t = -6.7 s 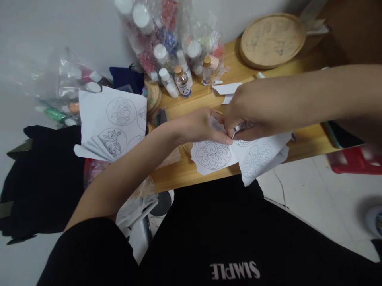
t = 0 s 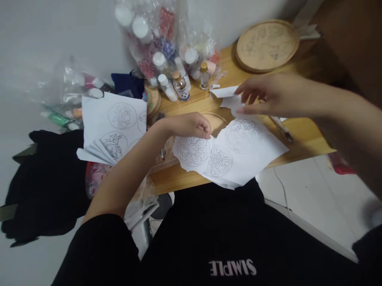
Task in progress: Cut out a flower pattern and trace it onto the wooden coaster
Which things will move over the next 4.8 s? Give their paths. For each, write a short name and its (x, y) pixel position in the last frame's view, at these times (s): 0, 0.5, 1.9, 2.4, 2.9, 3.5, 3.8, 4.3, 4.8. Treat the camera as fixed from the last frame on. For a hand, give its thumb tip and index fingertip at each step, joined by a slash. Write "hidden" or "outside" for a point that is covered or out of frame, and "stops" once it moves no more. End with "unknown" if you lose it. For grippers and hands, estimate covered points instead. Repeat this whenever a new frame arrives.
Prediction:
small flower pattern cutout: (192, 151) (202, 156) (200, 151) (199, 156) (208, 153) (204, 148) stops
paper sheet with mandala flowers: (245, 151) (249, 141) (266, 47) (271, 36) (272, 45) stops
stack of oval pattern sheets: (113, 127) (113, 127) (113, 127) (113, 127) (113, 127) (112, 136) (113, 136) (174, 139) (199, 134)
torn white paper scrap: (234, 104) (240, 116) stops
left hand: (211, 139)/(207, 140) (222, 138)/(218, 139) (200, 128)/(194, 130) (205, 134)/(202, 136) (218, 133)/(218, 130) (113, 153)/(74, 160) (113, 162)/(76, 160) (137, 152)/(133, 140) (168, 158)/(151, 140)
right hand: (257, 80)/(248, 97) (260, 172)/(251, 182) (284, 56)/(273, 62) (274, 55)/(266, 59) (266, 66)/(269, 70) (144, 107)/(145, 100) (138, 114)/(135, 108) (203, 130)/(201, 117) (232, 136)/(232, 115)

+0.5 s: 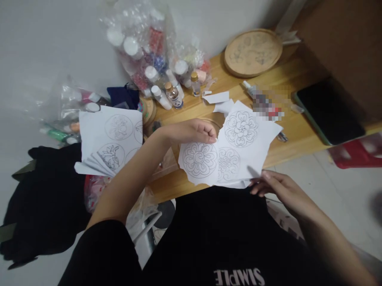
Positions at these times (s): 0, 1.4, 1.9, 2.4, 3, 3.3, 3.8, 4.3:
small flower pattern cutout: (199, 161) (197, 157) (197, 162) (205, 158) (201, 153) stops
paper sheet with mandala flowers: (244, 145) (252, 54) (255, 44) (257, 52) stops
stack of oval pattern sheets: (110, 139) (110, 139) (110, 139) (110, 139) (110, 147) (110, 148) (169, 147) (192, 142)
left hand: (216, 144)/(212, 144) (194, 135)/(188, 137) (200, 140)/(197, 142) (212, 138)/(212, 135) (111, 165)/(72, 174) (111, 173)/(75, 173) (133, 163)/(129, 151) (165, 166)/(147, 150)
right hand: (257, 175)/(250, 185) (269, 62)/(260, 68) (260, 61)/(253, 65) (253, 72)/(256, 76) (139, 118)/(140, 111) (134, 125)/(131, 119) (196, 137)/(194, 124) (224, 141)/(222, 121)

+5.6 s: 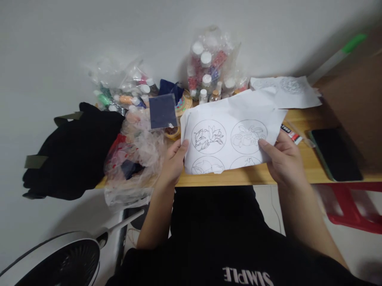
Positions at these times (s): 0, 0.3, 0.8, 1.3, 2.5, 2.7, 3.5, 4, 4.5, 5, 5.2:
small flower pattern cutout: (219, 156) (219, 156) (219, 156) (219, 156) (219, 156) (219, 156) (219, 156) (220, 154) (226, 153) (225, 149) (234, 149)
stack of oval pattern sheets: (232, 133) (229, 133) (225, 136) (201, 117) (193, 109) (220, 130) (250, 121) (292, 111) stops
left hand: (189, 139)/(194, 139) (190, 139)/(192, 136) (197, 146)/(194, 141) (193, 140)/(194, 138) (204, 137)/(216, 140) (196, 136)/(194, 131) (203, 135)/(204, 136) (204, 151)/(204, 145) (210, 144)/(211, 145) (214, 138)/(216, 140) (221, 137)/(219, 137)
right hand: (257, 139)/(261, 127) (255, 140)/(257, 127) (254, 140)/(251, 131) (278, 131)/(257, 127) (246, 150)/(242, 147) (259, 143)/(253, 142) (271, 137)/(272, 138) (297, 143)/(303, 138) (301, 141)/(306, 136) stops

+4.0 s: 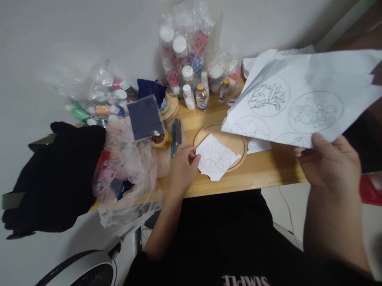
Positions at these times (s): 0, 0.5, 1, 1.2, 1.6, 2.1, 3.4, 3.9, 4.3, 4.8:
small flower pattern cutout: (215, 157) (224, 154) (221, 151) (230, 151) (224, 153) (227, 151) (229, 151) (227, 154) stops
stack of oval pattern sheets: (298, 99) (297, 95) (294, 95) (296, 97) (291, 98) (289, 99) (294, 102) (296, 105) (303, 102) (303, 100)
left hand: (197, 156)/(197, 149) (203, 148)/(205, 149) (207, 141)/(209, 143) (213, 141)/(212, 140) (213, 140)/(217, 137) (220, 163)/(226, 164) (230, 160)/(226, 149) (215, 143)/(205, 127) (214, 144)/(206, 129) (188, 145)/(196, 131)
right hand: (307, 139)/(313, 131) (312, 135)/(318, 128) (313, 134)/(320, 130) (314, 135)/(320, 129) (312, 136)/(317, 131) (308, 134)/(315, 130) (309, 135)/(314, 130) (314, 134)/(315, 130) (316, 136)/(320, 130) (318, 136)/(323, 131)

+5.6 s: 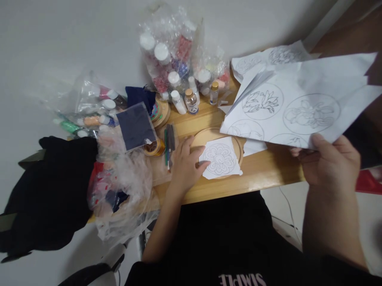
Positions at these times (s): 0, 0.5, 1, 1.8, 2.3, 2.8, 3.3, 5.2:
stack of oval pattern sheets: (292, 102) (291, 102) (295, 101) (292, 104) (262, 118) (232, 136) (216, 147) (286, 76)
left hand: (207, 162)/(204, 149) (209, 161)/(206, 148) (202, 155)/(197, 142) (190, 155)/(193, 148) (196, 152)/(195, 142) (191, 160)/(189, 151) (180, 178)/(175, 165) (191, 154)/(193, 151)
right hand: (308, 138)/(313, 132) (308, 138)/(312, 132) (309, 138)/(314, 131) (306, 140)/(311, 134) (289, 142)/(288, 138) (267, 151)/(258, 143) unknown

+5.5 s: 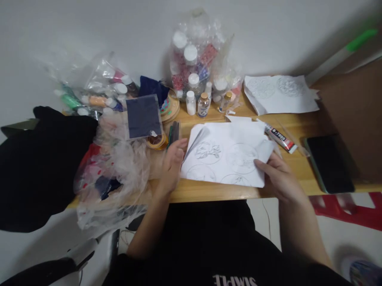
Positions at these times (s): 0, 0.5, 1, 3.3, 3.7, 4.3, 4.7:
stack of oval pattern sheets: (227, 154) (210, 159) (212, 157) (241, 117) (243, 113) (279, 120) (265, 124)
left hand: (181, 147)/(187, 141) (179, 154)/(175, 145) (197, 157)/(201, 153) (204, 116)/(193, 98) (201, 129)/(190, 105) (204, 132)/(206, 120) (217, 128)/(206, 106)
right hand: (254, 159)/(251, 150) (243, 156)/(247, 144) (247, 148)/(243, 143) (295, 70)/(317, 66) (319, 65)/(335, 64) (357, 89)/(378, 93) (338, 97)/(354, 99)

